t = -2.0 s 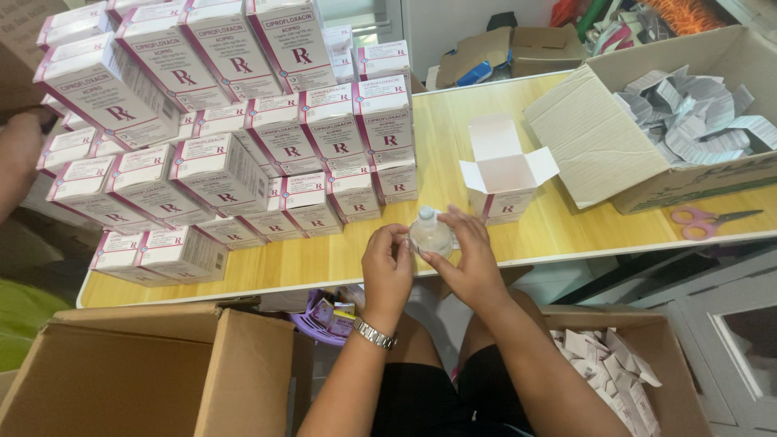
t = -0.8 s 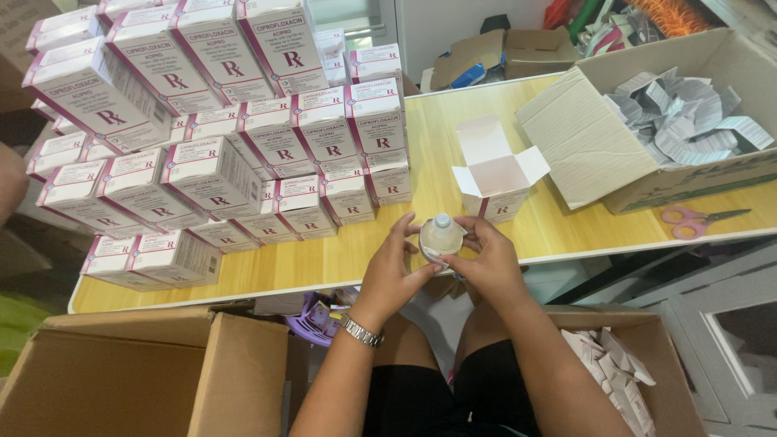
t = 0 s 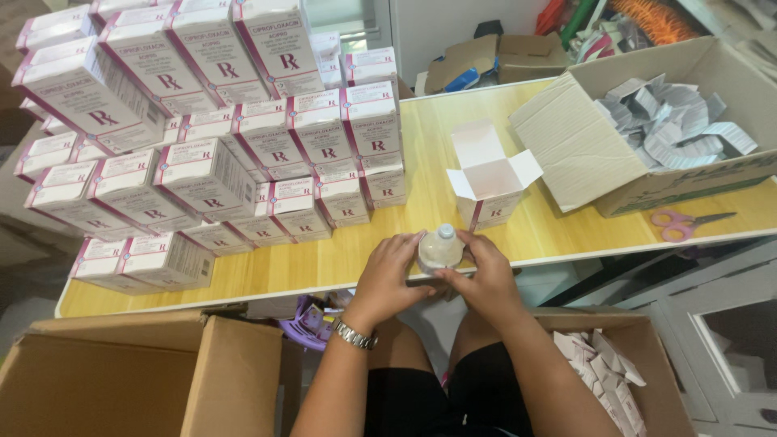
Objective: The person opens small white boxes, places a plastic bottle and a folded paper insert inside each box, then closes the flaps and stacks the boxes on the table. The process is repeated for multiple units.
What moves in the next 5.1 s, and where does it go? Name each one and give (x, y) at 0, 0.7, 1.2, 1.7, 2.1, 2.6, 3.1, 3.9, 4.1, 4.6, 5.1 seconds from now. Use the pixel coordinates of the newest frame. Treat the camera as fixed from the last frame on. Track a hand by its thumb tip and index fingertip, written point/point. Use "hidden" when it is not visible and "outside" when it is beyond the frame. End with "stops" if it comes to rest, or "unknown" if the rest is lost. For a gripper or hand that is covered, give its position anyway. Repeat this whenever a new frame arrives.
white and magenta Rx box: (489, 192) (489, 194) (488, 194) (491, 195) (492, 195) (482, 192) (476, 190) (491, 183) (487, 185) (484, 188) (483, 177)
clear plastic bottle: (441, 248) (495, 158) (479, 154) (487, 156) (486, 160) (489, 161) (478, 162) (491, 179) (493, 178) hidden hidden
folded paper insert: (435, 267) (518, 170) (481, 179) (489, 182) (490, 181) hidden hidden hidden hidden hidden hidden
left hand: (430, 295)/(424, 234) (502, 219)/(468, 166) (499, 218)/(477, 187) (498, 221)/(478, 188) (499, 223)/(481, 189) (500, 213)/(455, 150) (497, 210)/(447, 148) (492, 214)/(463, 159) (489, 212)/(471, 167) (483, 204)/(469, 165) (478, 199)/(457, 156)
right hand: (436, 273)/(455, 232) (498, 187)/(508, 140) (483, 180)/(490, 135) (495, 184)/(487, 133) (498, 185)/(488, 138) (479, 189)/(501, 150) (472, 188)/(496, 151) (487, 187)/(518, 148) (532, 168)/(530, 154) (500, 170)/(497, 140) (484, 180)/(492, 158)

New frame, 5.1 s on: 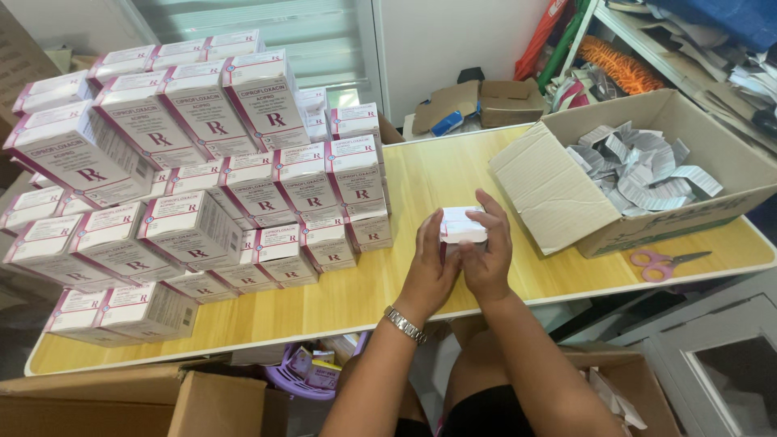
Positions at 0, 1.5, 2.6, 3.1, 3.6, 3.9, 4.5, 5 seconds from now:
white and magenta Rx box: (463, 229) (459, 231) (393, 277) (240, 218) (221, 219) stops
left hand: (459, 251)/(437, 209) (458, 255)/(455, 226) (420, 286)/(370, 268) (266, 216)/(204, 215) (340, 248)/(268, 248) (477, 279)/(465, 245) outside/(616, 398) (583, 420)/(584, 416)
right hand: (462, 235)/(470, 213) (474, 232)/(475, 224) (455, 241)/(443, 248) (445, 242)/(435, 253) (441, 241)/(437, 251) (437, 269)/(435, 257) (641, 399)/(649, 392) outside

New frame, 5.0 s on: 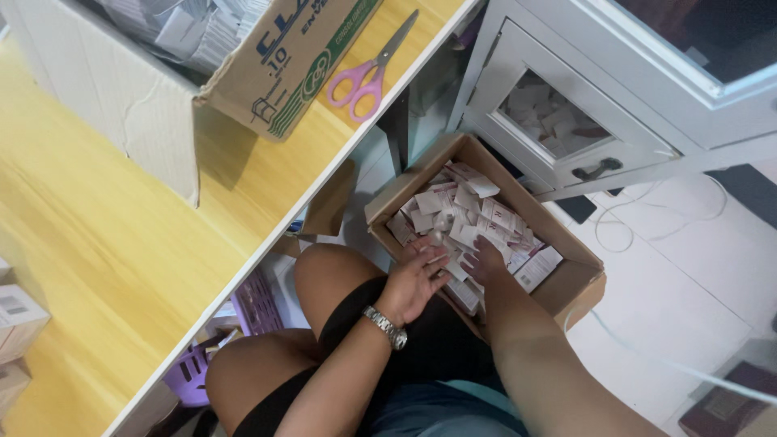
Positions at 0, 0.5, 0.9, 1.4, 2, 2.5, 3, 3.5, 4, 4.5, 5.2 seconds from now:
white and magenta Rx box: hidden (488, 236) (480, 172) outside outside outside outside outside outside outside outside
left hand: (429, 253)/(432, 241) (426, 260)/(431, 250) (384, 285)/(383, 255) outside outside outside outside outside outside outside outside
right hand: (475, 238)/(475, 233) (485, 232)/(484, 227) (475, 216)/(488, 203) outside outside outside outside (47, 430)/outside (2, 376)/outside outside (15, 348)/(6, 343)

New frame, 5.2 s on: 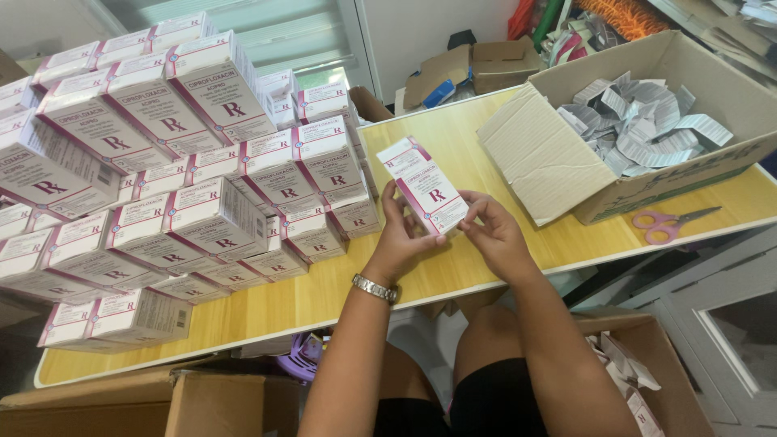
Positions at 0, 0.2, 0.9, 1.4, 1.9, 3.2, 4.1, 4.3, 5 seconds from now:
white and magenta Rx box: (427, 191) (436, 198) (453, 216) (453, 211) (458, 210) (447, 190) (440, 190) stops
folded paper insert: hidden hidden hidden hidden hidden (651, 14) (477, 229) stops
left hand: (442, 239)/(397, 178) (457, 244)/(401, 181) (470, 250)/(437, 199) (467, 240)/(434, 198) (465, 241)/(431, 183) (447, 224)/(402, 175) (367, 271)/(374, 256) (310, 291)/(321, 265) outside
right hand: (462, 225)/(467, 221) (456, 236)/(463, 212) (461, 236)/(467, 189) (472, 221)/(479, 185) (494, 207)/(501, 175) (609, 70)/(651, 28) (373, 307)/(374, 291) (301, 332)/(301, 312) outside

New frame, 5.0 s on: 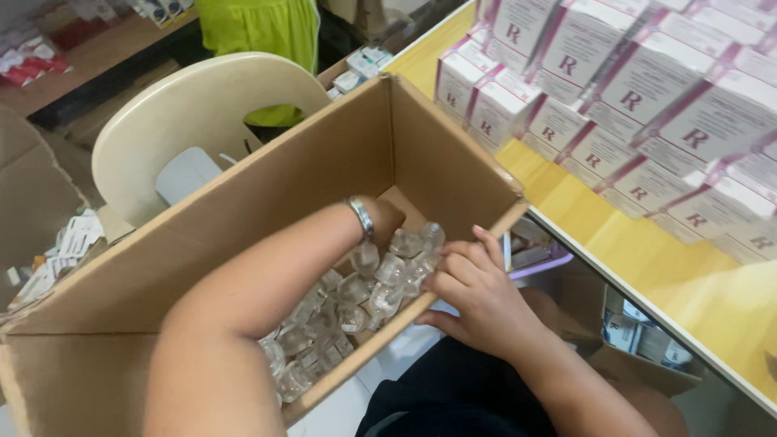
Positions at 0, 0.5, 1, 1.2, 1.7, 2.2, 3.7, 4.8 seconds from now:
folded paper insert: outside outside outside outside outside (769, 337) (718, 328) (746, 354)
clear plastic bottle: hidden (388, 254) (359, 198) (507, 207) outside outside outside outside
left hand: (382, 257)/(391, 231) (379, 274)/(393, 243) (370, 228)/(395, 195) (500, 227)/(539, 192) outside outside outside outside
right hand: (419, 323)/(428, 287) (436, 323)/(439, 290) (418, 312)/(411, 266) (433, 299)/(424, 259) outside outside outside outside

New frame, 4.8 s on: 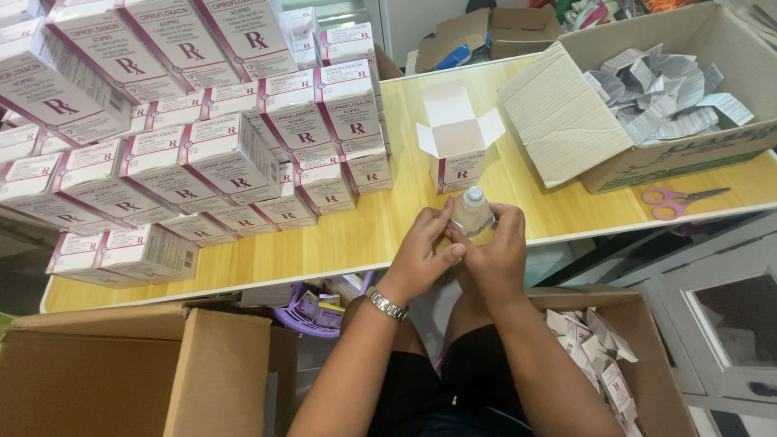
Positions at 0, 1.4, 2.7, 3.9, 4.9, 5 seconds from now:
folded paper insert: (469, 231) (447, 128) (470, 135) (472, 147) hidden hidden
clear plastic bottle: (471, 212) (447, 115) hidden hidden hidden hidden
left hand: (464, 249)/(450, 201) (472, 189)/(431, 143) (470, 190)/(430, 134) (462, 174)/(426, 131) (464, 184)/(440, 133) (464, 185)/(442, 134)
right hand: (450, 229)/(494, 205) (443, 148)/(471, 119) (468, 152)/(485, 110) (501, 150)/(513, 126) (477, 152)/(475, 139) (475, 155)/(473, 142)

